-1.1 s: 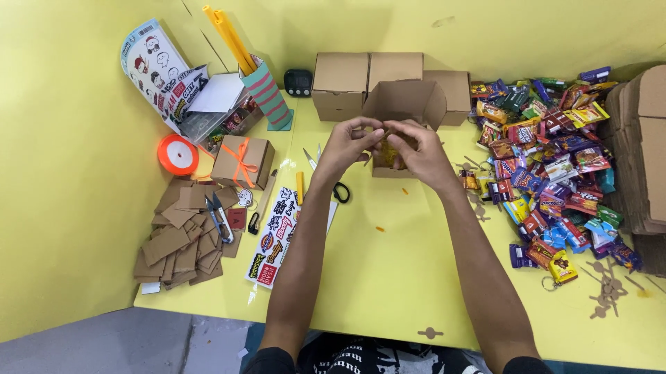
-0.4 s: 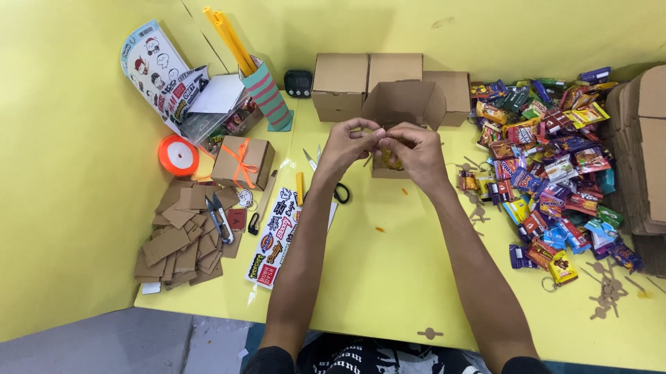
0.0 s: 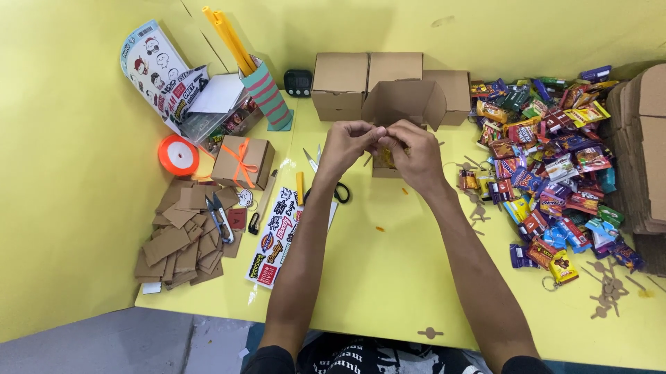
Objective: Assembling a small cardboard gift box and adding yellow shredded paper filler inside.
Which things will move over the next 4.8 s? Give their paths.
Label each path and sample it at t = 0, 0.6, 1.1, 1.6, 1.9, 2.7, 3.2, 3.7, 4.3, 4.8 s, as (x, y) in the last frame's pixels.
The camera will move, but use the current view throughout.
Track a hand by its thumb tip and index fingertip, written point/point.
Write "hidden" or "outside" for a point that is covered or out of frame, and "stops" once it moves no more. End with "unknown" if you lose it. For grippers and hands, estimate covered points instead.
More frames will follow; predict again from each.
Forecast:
left hand: (386, 129)/(383, 134) (370, 119)/(377, 124) (381, 123)/(374, 121) (385, 122)/(379, 127) (384, 125)/(382, 128) (386, 129)/(386, 129) (385, 124)/(388, 129) (383, 123)/(385, 127) (370, 111)/(384, 114) (387, 131)/(391, 137)
right hand: (380, 133)/(379, 137) (384, 145)/(372, 137) (380, 135)/(375, 128) (378, 133)/(376, 130) (387, 132)/(382, 130) (383, 127)/(382, 126) (386, 134)/(384, 127) (383, 133)/(383, 129) (386, 135)/(381, 129) (391, 127)/(389, 123)

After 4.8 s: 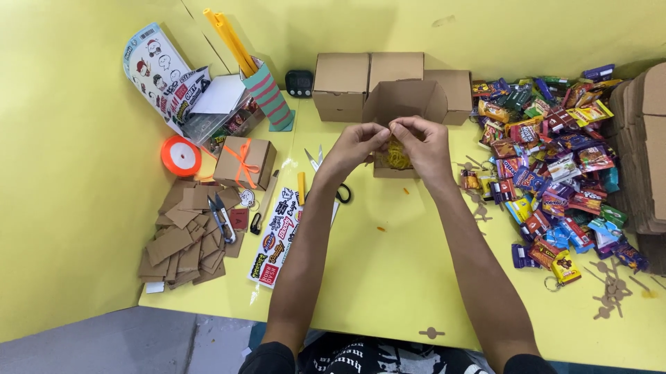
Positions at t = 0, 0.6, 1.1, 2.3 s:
left hand: (388, 131)/(392, 136) (378, 125)/(378, 128) (384, 136)/(383, 131) (380, 132)/(385, 133)
right hand: (392, 126)/(390, 123) (411, 114)/(406, 125) (391, 125)/(389, 128) (398, 122)/(395, 117)

